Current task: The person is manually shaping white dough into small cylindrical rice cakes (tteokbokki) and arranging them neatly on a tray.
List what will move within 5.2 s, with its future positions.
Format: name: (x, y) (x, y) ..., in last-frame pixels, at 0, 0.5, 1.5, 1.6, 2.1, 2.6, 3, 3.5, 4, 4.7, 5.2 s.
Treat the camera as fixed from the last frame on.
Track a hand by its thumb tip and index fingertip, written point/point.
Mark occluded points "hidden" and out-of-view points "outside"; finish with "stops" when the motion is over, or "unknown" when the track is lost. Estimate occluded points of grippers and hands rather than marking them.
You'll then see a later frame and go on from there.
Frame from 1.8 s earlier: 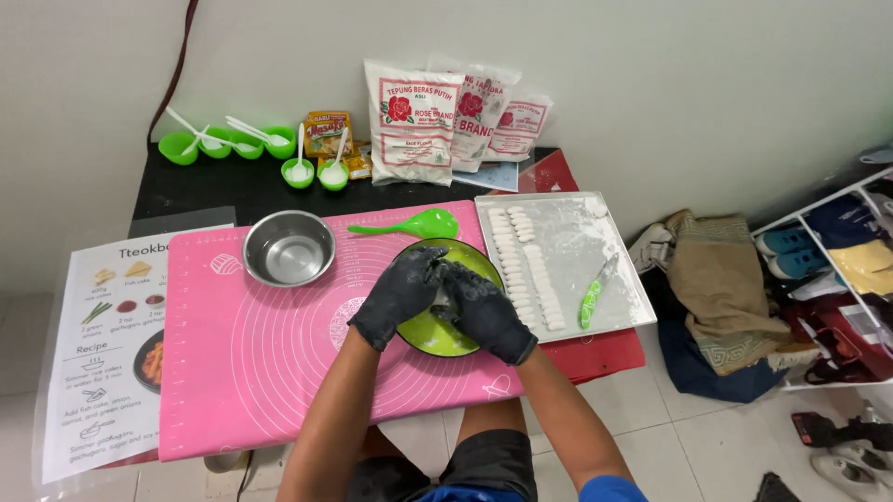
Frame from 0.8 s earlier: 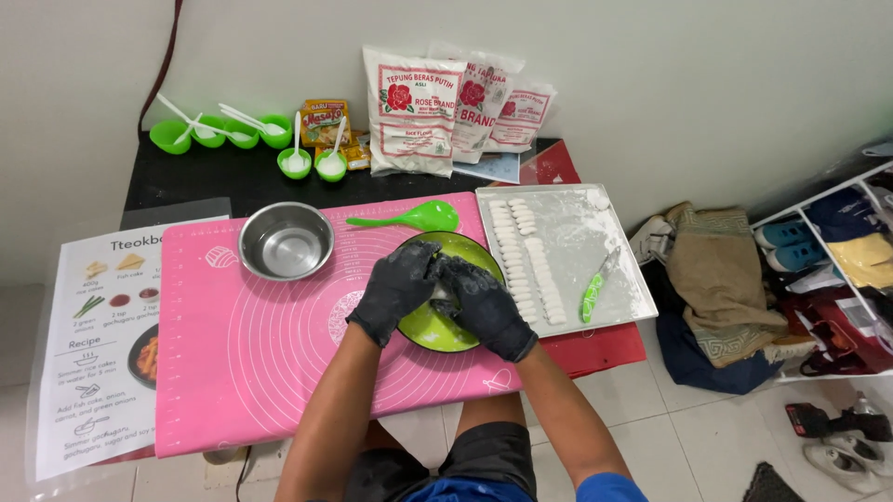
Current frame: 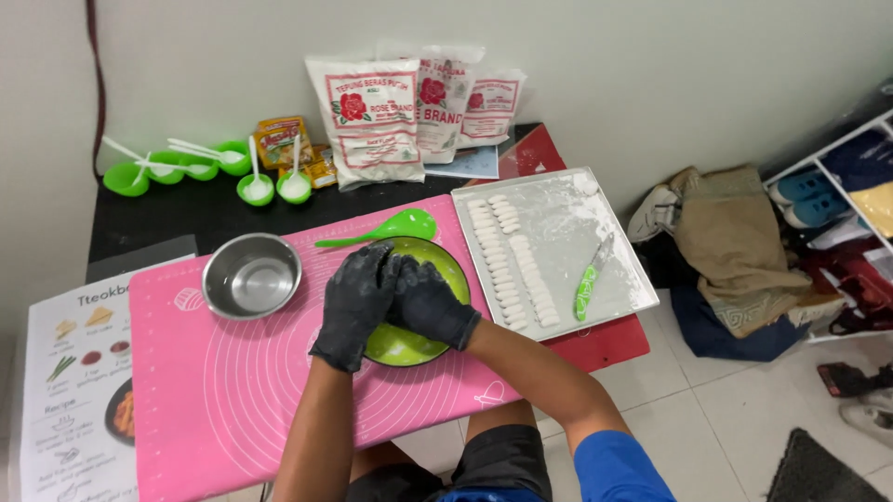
left hand: (396, 261)/(386, 246) (401, 261)/(393, 249) (411, 275)/(401, 262) (411, 278)/(401, 264) (415, 279)/(402, 262) (418, 282)/(403, 264) stops
right hand: (378, 302)/(388, 271) (385, 292)/(396, 273) (514, 298)/(511, 243) (540, 303)/(532, 244) (549, 321)/(531, 263) (537, 317)/(528, 256) (535, 306)/(532, 243) (529, 314)/(523, 238) (521, 311)/(508, 231) (527, 312)/(508, 238) (524, 308)/(511, 244)

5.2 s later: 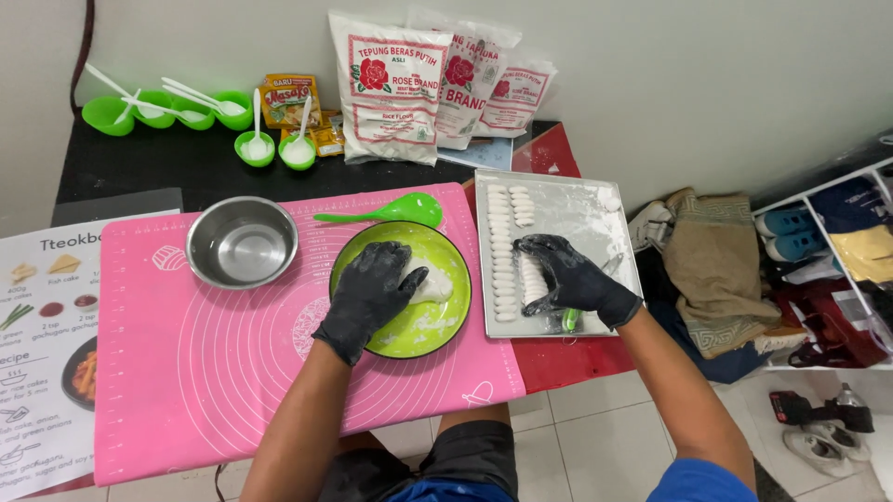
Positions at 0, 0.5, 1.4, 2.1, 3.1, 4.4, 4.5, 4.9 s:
right hand: (524, 313)/(520, 246) (532, 310)/(529, 234) (524, 309)/(522, 249) (520, 303)/(523, 256) (529, 302)/(521, 257) (523, 301)/(521, 268) (524, 304)/(519, 271) (519, 292)/(518, 263)

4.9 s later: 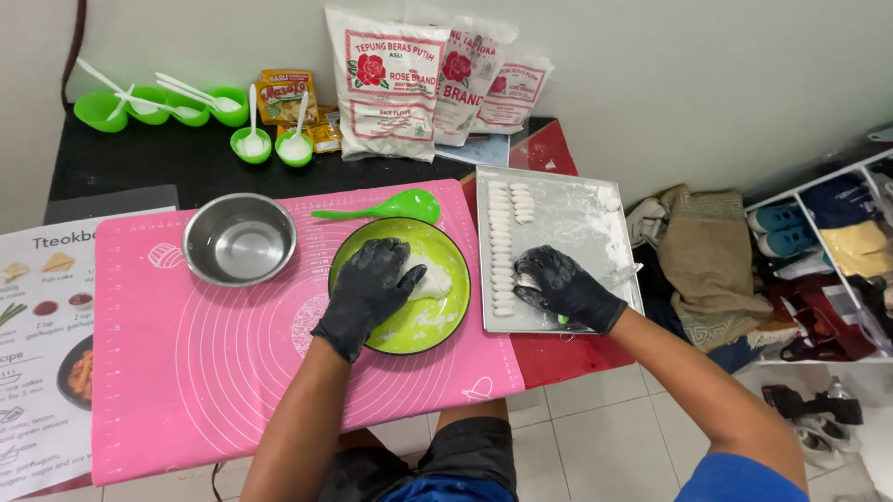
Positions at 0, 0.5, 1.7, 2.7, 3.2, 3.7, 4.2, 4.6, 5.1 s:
small portion of white dough (cut pieces kneaded together): (527, 282) (536, 268) hidden (377, 276) (370, 243) (368, 253) (363, 284) (397, 258) (405, 268)
left hand: (422, 274)/(406, 251) (422, 273)/(405, 248) (389, 227)/(388, 219) (375, 221)/(383, 257) (349, 219)/(373, 218) (353, 222)/(379, 213) (357, 226)/(366, 274) (381, 234)/(405, 224) (374, 237)/(394, 229)
right hand: (517, 290)/(516, 261) (526, 271)/(528, 253) (434, 186)/(436, 233) (387, 300)/(395, 259) (470, 282)/(476, 256) (471, 300)/(487, 278) (464, 306)/(471, 294) (475, 314)/(475, 294) (372, 272)/(380, 239)

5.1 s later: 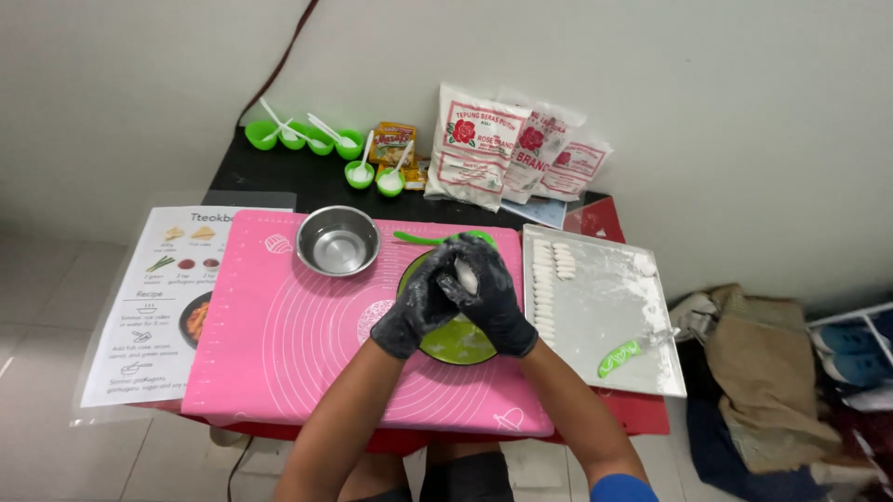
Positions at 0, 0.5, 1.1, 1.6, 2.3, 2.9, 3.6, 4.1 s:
small portion of white dough (cut pieces kneaded together): (466, 276) (499, 234) (510, 242) (475, 252) (446, 289) (465, 265) (520, 231) (517, 262)
left hand: (445, 248)/(462, 246) (413, 228)/(460, 227) (417, 232)/(464, 233) (440, 233)/(469, 230) (445, 244)/(451, 280) (435, 236)/(471, 239) (415, 227)/(459, 230) (427, 207)/(470, 215)
right hand: (440, 273)/(452, 245) (485, 218)/(488, 204) (500, 208)/(502, 229) (471, 250)/(453, 231) (467, 271)/(465, 243) (458, 273)/(449, 246) (501, 225)/(500, 205) (511, 220)/(513, 252)

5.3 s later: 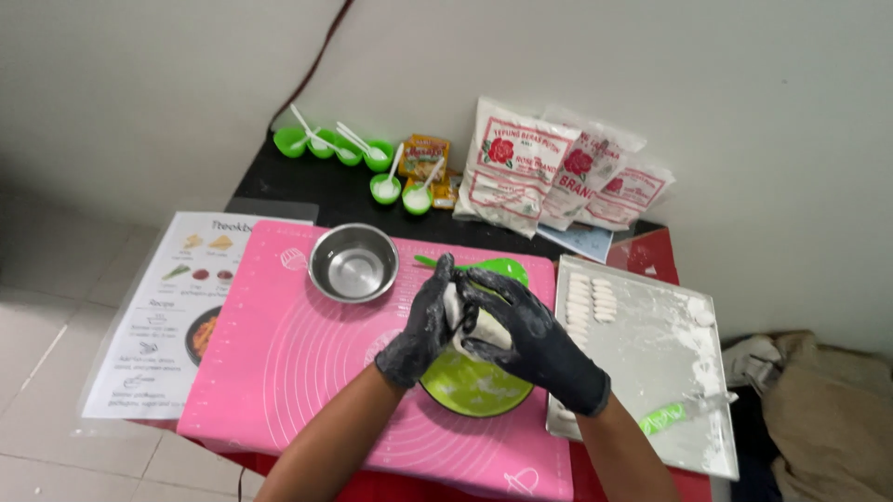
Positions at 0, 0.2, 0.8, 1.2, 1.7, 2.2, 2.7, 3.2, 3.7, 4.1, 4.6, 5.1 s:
large lump of white dough: (488, 332) (488, 332) (488, 332) (488, 332) (488, 332) (488, 332) (488, 332) (488, 332) (488, 332) (488, 332) (463, 346) (453, 354)
small portion of white dough (cut pieces kneaded together): (455, 307) (473, 310) (534, 282) (541, 311) (502, 325) (502, 335) (505, 317) (466, 296) (452, 298) (476, 305) hidden hidden
left hand: (454, 263)/(473, 276) (453, 258)/(482, 271) (437, 252)/(486, 258) (429, 255)/(478, 260) (422, 251)/(469, 255) (427, 253)/(474, 258) (466, 267)/(488, 266) (461, 270)/(478, 275) (444, 255)/(460, 295) (496, 321)/(502, 286) (473, 260)/(480, 262) (462, 253)/(474, 257)
right hand: (457, 349)/(460, 290) (460, 334)/(459, 290) (544, 265)/(525, 255) (534, 271)/(531, 306) (492, 337)/(485, 302) (497, 353)/(490, 312) (496, 341)/(494, 299) (476, 314)/(480, 288) (490, 308)/(491, 288) (508, 336)/(505, 303) (457, 358)/(449, 319) (463, 355)/(452, 330)

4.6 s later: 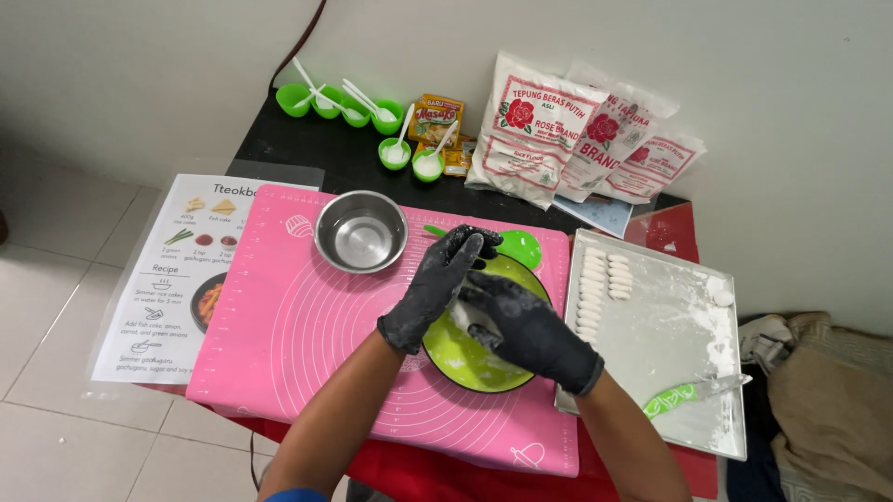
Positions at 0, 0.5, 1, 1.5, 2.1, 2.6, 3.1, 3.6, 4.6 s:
large lump of white dough: (472, 318) (457, 326) (453, 330) (454, 326) (451, 322) (456, 323) (476, 327) stops
left hand: (485, 229)/(492, 231) (474, 221)/(485, 225) (474, 224)/(485, 229) (478, 231)/(488, 236) (496, 239)/(492, 237) (491, 238)/(494, 242) (492, 238)/(491, 237) (486, 241)/(506, 258) (518, 287)/(513, 267)
right hand: (464, 330)/(457, 289) (471, 327)/(459, 300) (466, 348)/(458, 297) (468, 340)/(462, 289) (464, 326)/(461, 279) (461, 322)/(460, 281) (494, 288)/(485, 260) (474, 306)/(478, 267) (494, 338)/(493, 289)

